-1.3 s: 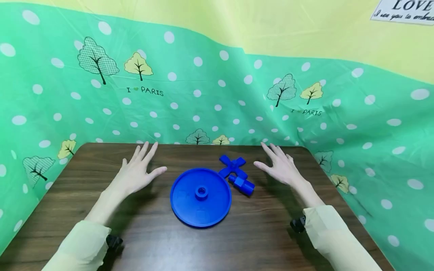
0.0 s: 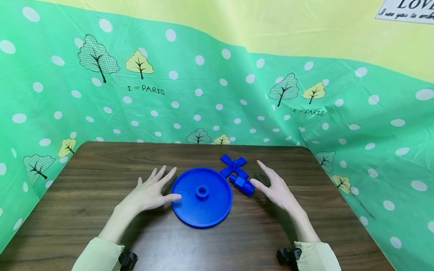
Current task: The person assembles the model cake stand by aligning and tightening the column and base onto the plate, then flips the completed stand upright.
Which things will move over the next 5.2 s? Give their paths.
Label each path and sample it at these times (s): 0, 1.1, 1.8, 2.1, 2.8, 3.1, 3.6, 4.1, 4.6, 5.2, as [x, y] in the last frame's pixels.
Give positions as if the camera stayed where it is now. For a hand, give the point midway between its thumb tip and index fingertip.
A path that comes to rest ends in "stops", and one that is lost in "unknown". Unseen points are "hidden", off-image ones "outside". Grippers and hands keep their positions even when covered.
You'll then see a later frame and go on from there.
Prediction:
left hand: [183, 181] [186, 192] [186, 196] [185, 197] unknown
right hand: [262, 171] [253, 182] stops

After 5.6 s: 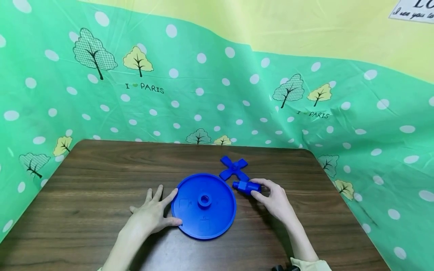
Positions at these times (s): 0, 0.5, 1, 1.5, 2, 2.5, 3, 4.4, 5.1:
blue threaded column: [247, 187] [247, 187] [248, 185] [249, 184] [247, 182] [230, 174] [216, 182] [205, 194] [207, 194]
right hand: [258, 187] [258, 187] [259, 183] [261, 178] [257, 175] [241, 169] [222, 176] [210, 188] [215, 187]

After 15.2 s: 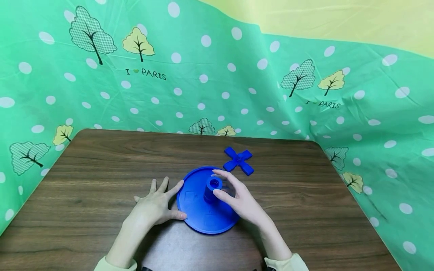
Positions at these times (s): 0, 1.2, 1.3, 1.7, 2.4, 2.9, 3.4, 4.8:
right hand: [219, 182] [220, 182] [220, 184] [219, 183] [219, 184] [218, 184] [219, 183] [254, 163]

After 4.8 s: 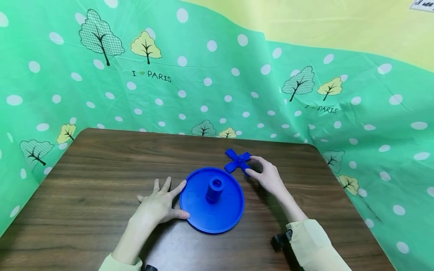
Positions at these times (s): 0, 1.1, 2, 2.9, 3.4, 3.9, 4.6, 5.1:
blue cross-shaped base: [239, 161] [240, 161] [244, 156] [249, 157] [241, 158] [230, 164] [222, 173] [220, 175]
right hand: [255, 164] [254, 169] [259, 156] [268, 162] [263, 164] [252, 172] [243, 183] [239, 185]

